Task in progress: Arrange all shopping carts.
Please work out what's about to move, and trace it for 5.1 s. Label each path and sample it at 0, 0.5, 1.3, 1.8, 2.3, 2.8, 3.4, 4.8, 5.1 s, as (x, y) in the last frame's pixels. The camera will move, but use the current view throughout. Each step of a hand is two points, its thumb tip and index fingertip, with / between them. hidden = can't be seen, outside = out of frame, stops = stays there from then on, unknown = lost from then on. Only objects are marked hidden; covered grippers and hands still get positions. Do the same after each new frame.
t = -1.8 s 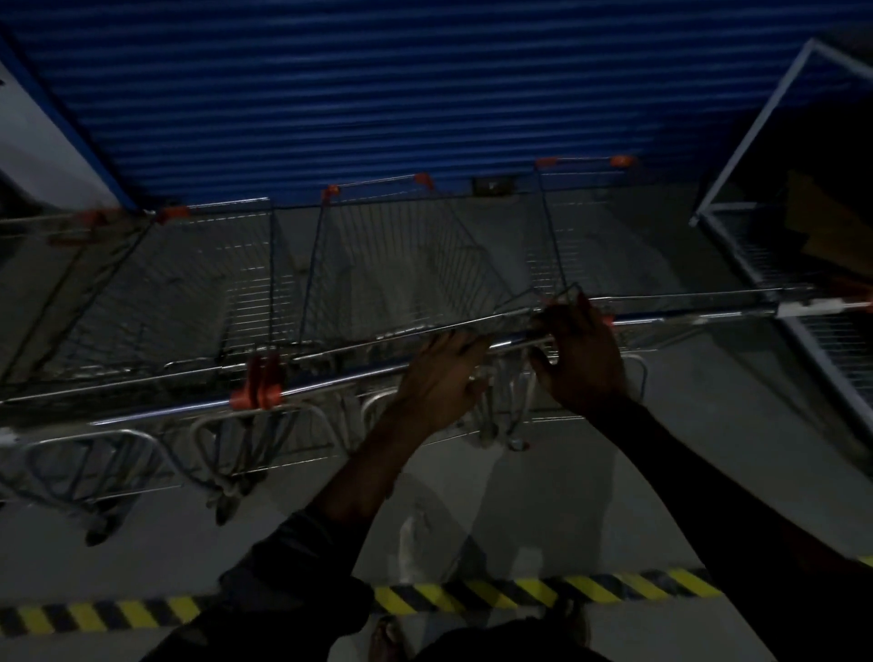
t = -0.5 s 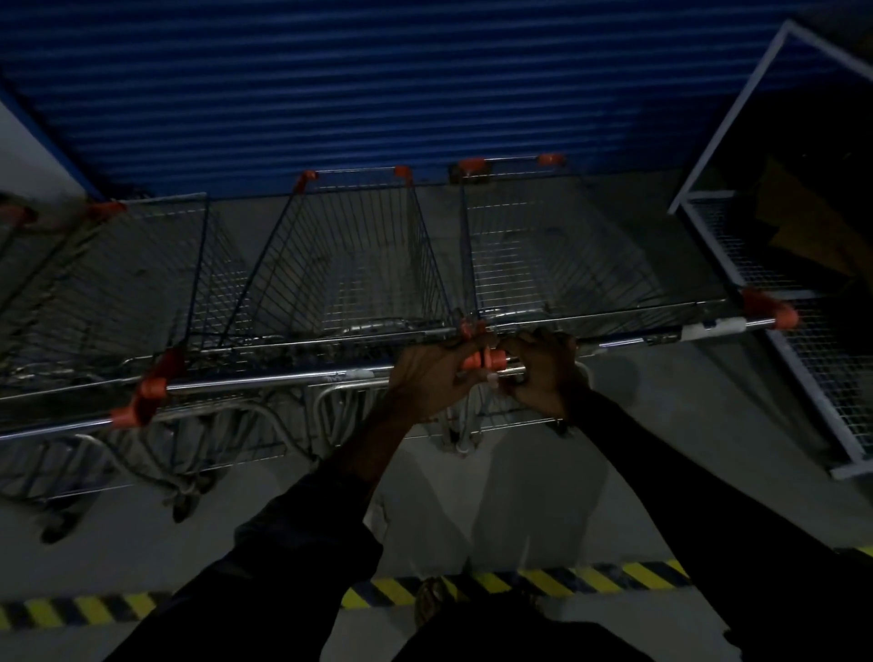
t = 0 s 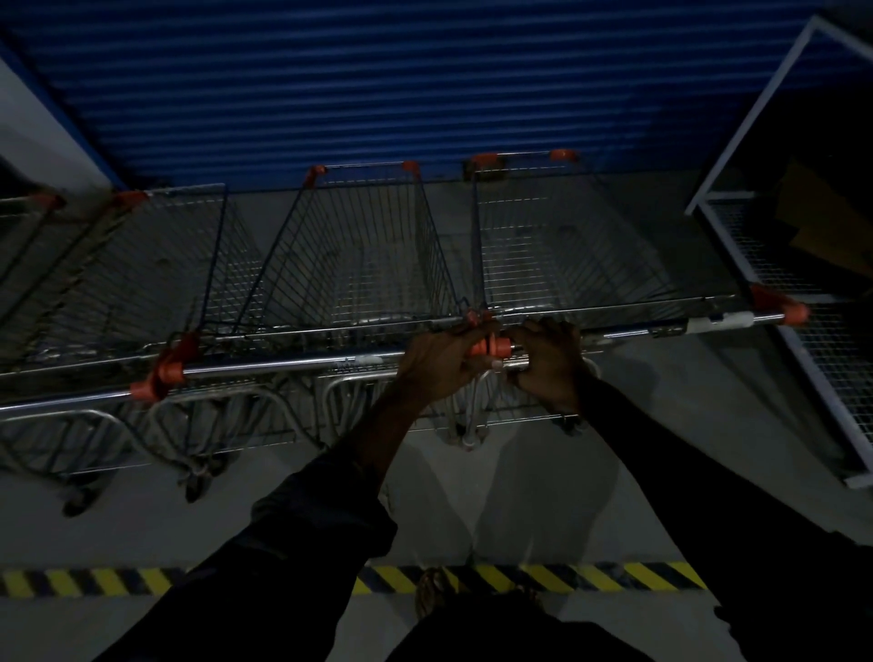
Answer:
wire shopping cart with white handle label: (580, 266) (578, 243) stops
wire shopping cart with orange corners: (355, 280) (352, 287) (352, 287) (348, 283) (355, 284) (367, 279) (377, 274) (409, 269) (409, 269)
wire shopping cart with white handle label: (136, 293) (136, 293) (136, 293) (119, 314) (137, 296) (144, 287) (121, 294) outside outside
wire shopping cart with chrome handle: (25, 259) (25, 259) (25, 259) (25, 259) (25, 259) (25, 259) (25, 259) outside outside
left hand: (495, 358)/(492, 317) (408, 397)/(398, 345) (110, 440)/(81, 385) (76, 408)/(67, 388) (70, 387)/(75, 376) (88, 379)/(98, 367) (92, 384)/(101, 369) outside outside
right hand: (504, 375)/(505, 344) (464, 385)/(458, 333) (196, 436)/(197, 380) (130, 405)/(143, 354) (140, 391)/(148, 354) (152, 383)/(162, 337) (157, 388)/(170, 350) outside outside

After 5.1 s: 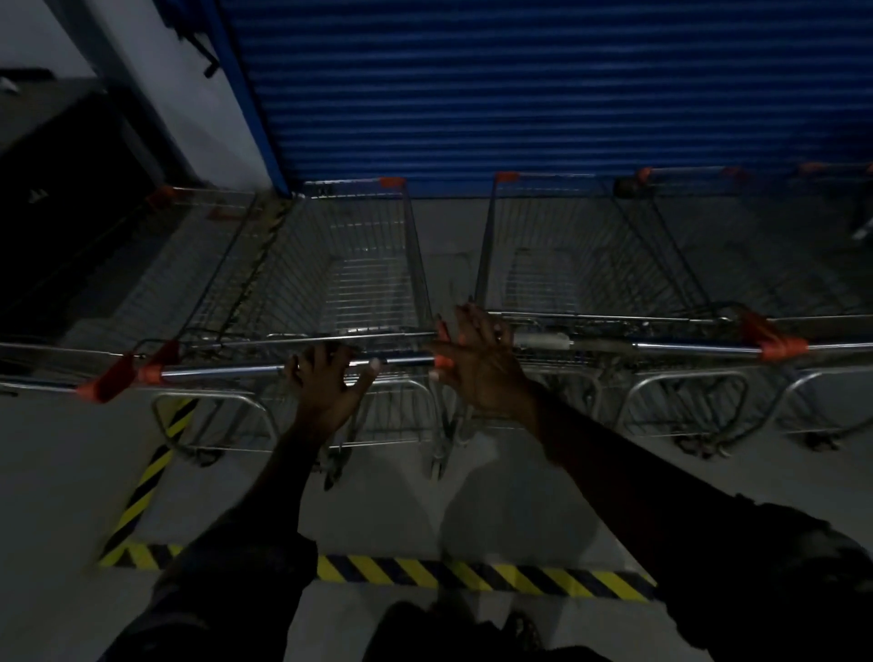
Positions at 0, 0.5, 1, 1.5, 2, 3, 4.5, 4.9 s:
wire shopping cart with white handle label: (587, 280) (552, 272) (548, 275) (544, 273) (556, 278) (567, 277) (550, 274) (550, 274)
wire shopping cart with chrome handle: (327, 287) (330, 269) (355, 260) (338, 260) (345, 260) (354, 270) (260, 279) (271, 271)
wire shopping cart with chrome handle: (123, 287) (123, 287) (123, 287) (123, 287) (123, 287) (123, 287) (83, 295) (89, 278)
left hand: (375, 364)/(357, 360) (371, 350)/(360, 342) (380, 344)/(366, 333) (381, 346)/(369, 338) (381, 346)/(369, 338) (390, 352)/(376, 340) (83, 358)/(88, 368) (97, 335)/(99, 346)
right hand: (435, 368)/(436, 348) (435, 350)/(441, 331) (442, 354)/(450, 327) (449, 351)/(453, 321) (482, 353)/(479, 340) (481, 356)/(472, 319) (115, 375)/(170, 324) (137, 360)/(180, 316)

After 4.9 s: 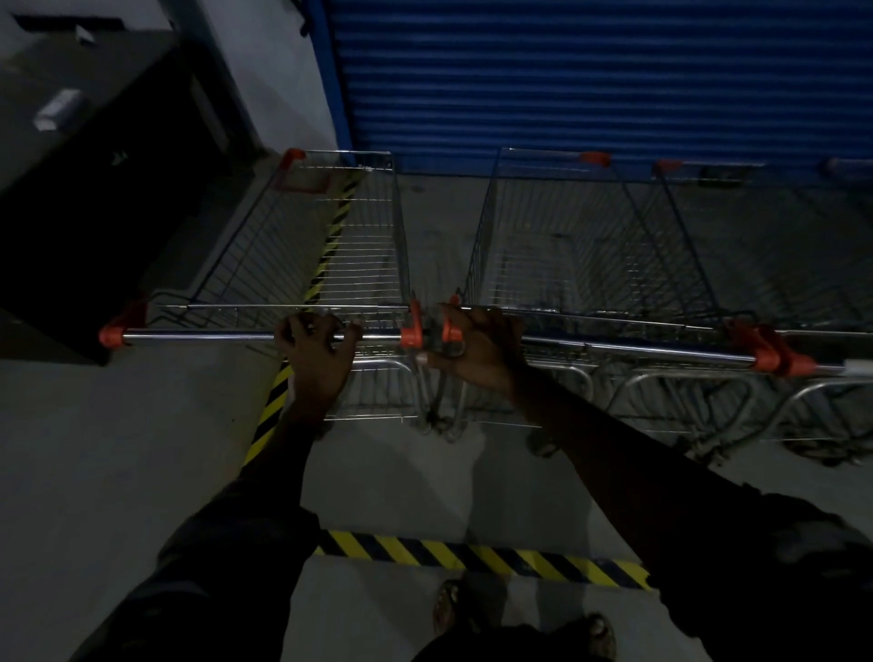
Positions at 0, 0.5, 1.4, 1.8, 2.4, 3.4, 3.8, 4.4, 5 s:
wire shopping cart with chrome handle: (580, 266) (565, 267) (565, 269) (567, 271) (570, 275) (582, 281) (582, 281) (581, 279) (562, 285)
wire shopping cart with chrome handle: (314, 259) (312, 256) (337, 254) (345, 252) (327, 261) (337, 273) stops
left hand: (355, 326)/(345, 336) (363, 328)/(356, 334) (377, 325)/(368, 332) (379, 322)/(363, 334) (379, 334)/(365, 345) (433, 379)/(413, 353) (495, 444)/(465, 401) (481, 396)/(478, 343) (475, 367)/(470, 348)
right hand: (420, 357)/(441, 308) (419, 355)/(427, 302) (432, 352)/(434, 318) (434, 356)/(434, 324) (439, 361)/(437, 328) (517, 396)/(512, 337) (610, 430)/(598, 362) (577, 364)/(578, 343) (579, 367)/(580, 351)

